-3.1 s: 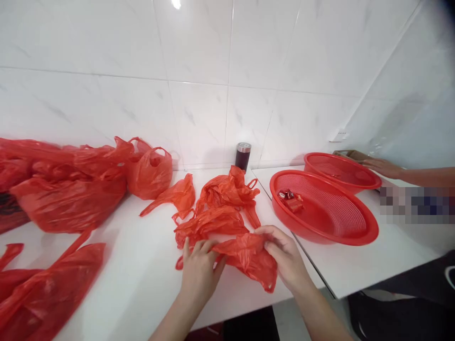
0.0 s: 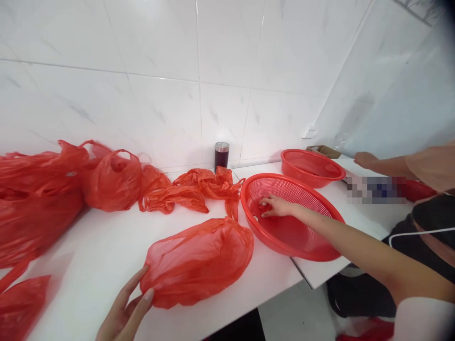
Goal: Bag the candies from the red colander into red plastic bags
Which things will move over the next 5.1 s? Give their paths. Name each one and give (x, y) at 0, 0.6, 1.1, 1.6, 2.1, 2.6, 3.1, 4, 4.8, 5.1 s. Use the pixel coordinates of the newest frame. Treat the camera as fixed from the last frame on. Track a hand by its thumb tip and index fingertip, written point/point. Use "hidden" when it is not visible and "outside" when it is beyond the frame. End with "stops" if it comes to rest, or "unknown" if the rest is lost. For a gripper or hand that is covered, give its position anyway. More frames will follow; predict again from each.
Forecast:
red plastic bag: (199, 262) (215, 263) (201, 257) (202, 259) (184, 268) (132, 285) (153, 256) (123, 267) (159, 272) (157, 265)
handful of red wrapped candies: (262, 208) (248, 217) (210, 252) (210, 252) (196, 253) hidden hidden hidden hidden hidden
left hand: (155, 284)/(149, 264) (169, 276)/(167, 254) (160, 283)/(155, 261) (157, 296)/(160, 302) (113, 286)/(126, 274) (19, 257)/(54, 225) (78, 195)/(104, 163) (147, 222)/(149, 232) (152, 235)/(161, 220) (131, 241)/(145, 233)
right hand: (263, 217)/(260, 205) (241, 230)/(238, 221) (238, 203)/(235, 203) (252, 203)/(251, 202) (236, 226)/(217, 221) (221, 189)/(215, 183) (192, 156)/(190, 146) (136, 230)/(124, 230) (169, 215)/(169, 214) (184, 198)/(192, 195)

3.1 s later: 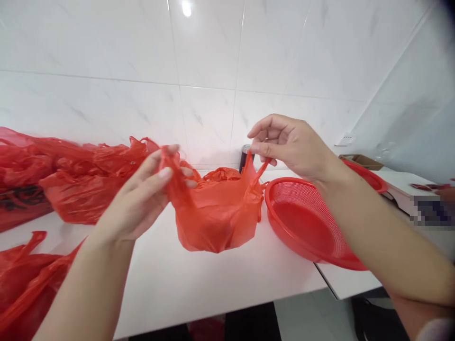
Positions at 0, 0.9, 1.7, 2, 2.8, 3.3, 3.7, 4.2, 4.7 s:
red plastic bag: (215, 218) (193, 222) (203, 240) (198, 237) (198, 236) (200, 232) (198, 231) (190, 239) (202, 236)
left hand: (177, 169)/(185, 151) (205, 198)/(205, 205) (198, 212)/(204, 201) (181, 215)/(189, 212) (179, 220)/(181, 226) (182, 222)/(176, 221) (179, 222)/(175, 219) (157, 227)/(159, 226) (196, 223)/(200, 217)
right hand: (247, 150)/(245, 143) (210, 196)/(202, 196) (212, 198)/(212, 198) (222, 187)/(227, 186) (211, 220)/(213, 225) (217, 220)/(215, 221) (218, 219)/(217, 222) (211, 222)/(214, 218) (215, 219)/(216, 211)

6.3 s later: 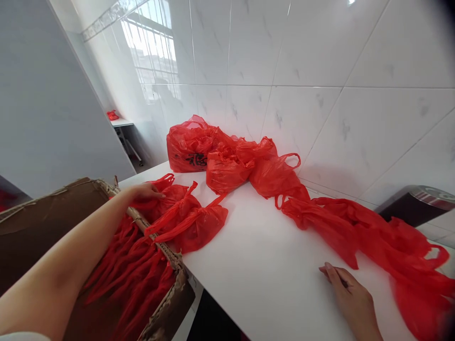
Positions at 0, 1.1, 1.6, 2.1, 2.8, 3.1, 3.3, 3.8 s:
red plastic bag: (412, 275) (412, 275) (412, 275) (412, 275) (412, 275) (376, 266) (381, 284) (380, 313)
right hand: (326, 265)/(322, 271) (326, 267)/(322, 272) (325, 266)/(320, 271) (326, 264)/(319, 267) (454, 327)/outside (416, 307)/(404, 299) (416, 335)/(388, 305) outside

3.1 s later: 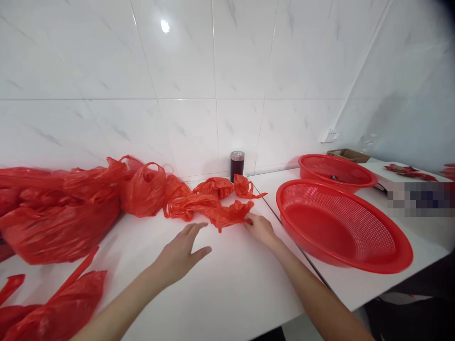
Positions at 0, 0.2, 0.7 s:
red plastic bag: (229, 214) (223, 227) (226, 246)
left hand: (211, 251)/(210, 225) (223, 243)/(223, 217) (193, 246)/(195, 247)
right hand: (246, 222)/(243, 222) (239, 242)/(229, 236) (270, 243)/(260, 249)

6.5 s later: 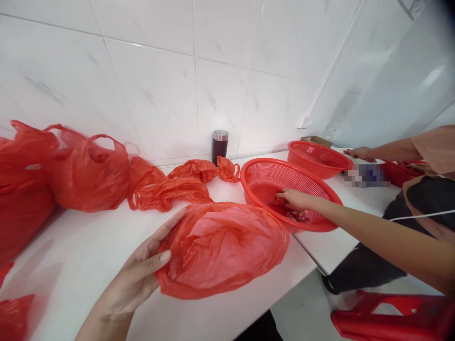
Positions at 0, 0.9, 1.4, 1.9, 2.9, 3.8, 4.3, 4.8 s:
red plastic bag: (222, 248) (216, 259) (218, 259) (218, 259) (217, 260) (206, 261) (206, 268) (202, 257)
large red colander: (291, 194) (291, 194) (291, 194) (291, 194) (291, 194) (292, 201) (302, 183) (302, 183)
handful of red and gold candy packets: (282, 200) (220, 265) (220, 265) (220, 265) (220, 265) (220, 265) (220, 265) (201, 259)
handful of small red candies: (297, 215) (297, 215) (286, 209) (278, 204) (270, 202) (195, 272) (195, 272) (184, 279)
left hand: (169, 244)/(182, 211) (179, 244)/(187, 211) (181, 240)/(186, 210) (180, 236)/(185, 209) (176, 239)/(182, 209) (168, 239)/(171, 210) (152, 251)/(150, 217) (149, 252)/(148, 265)
right hand: (286, 205)/(278, 204) (260, 197)/(255, 186) unknown

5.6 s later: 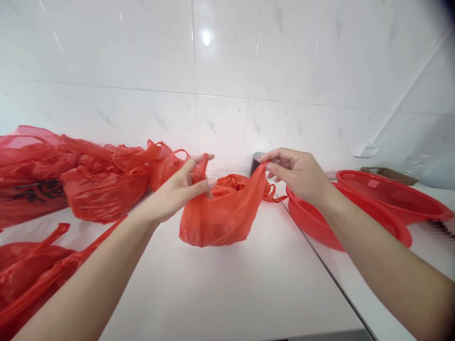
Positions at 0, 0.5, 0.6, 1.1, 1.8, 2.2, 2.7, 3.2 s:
red plastic bag: (219, 216) (220, 241) (220, 238) (224, 236) (227, 236) (227, 233) (229, 231) (226, 228)
left hand: (216, 181)/(215, 159) (220, 179)/(219, 198) (222, 185)/(224, 200) (208, 207)/(223, 203) (205, 213)/(208, 221) (208, 212)/(208, 217) (210, 216)/(209, 217) (200, 209)/(201, 212)
right hand: (263, 167)/(256, 165) (233, 190)/(230, 189) (236, 197)/(232, 198) (224, 199)/(215, 194) (245, 208)/(241, 213) (248, 208)/(247, 212) (253, 213)/(251, 212) (258, 208)/(253, 212)

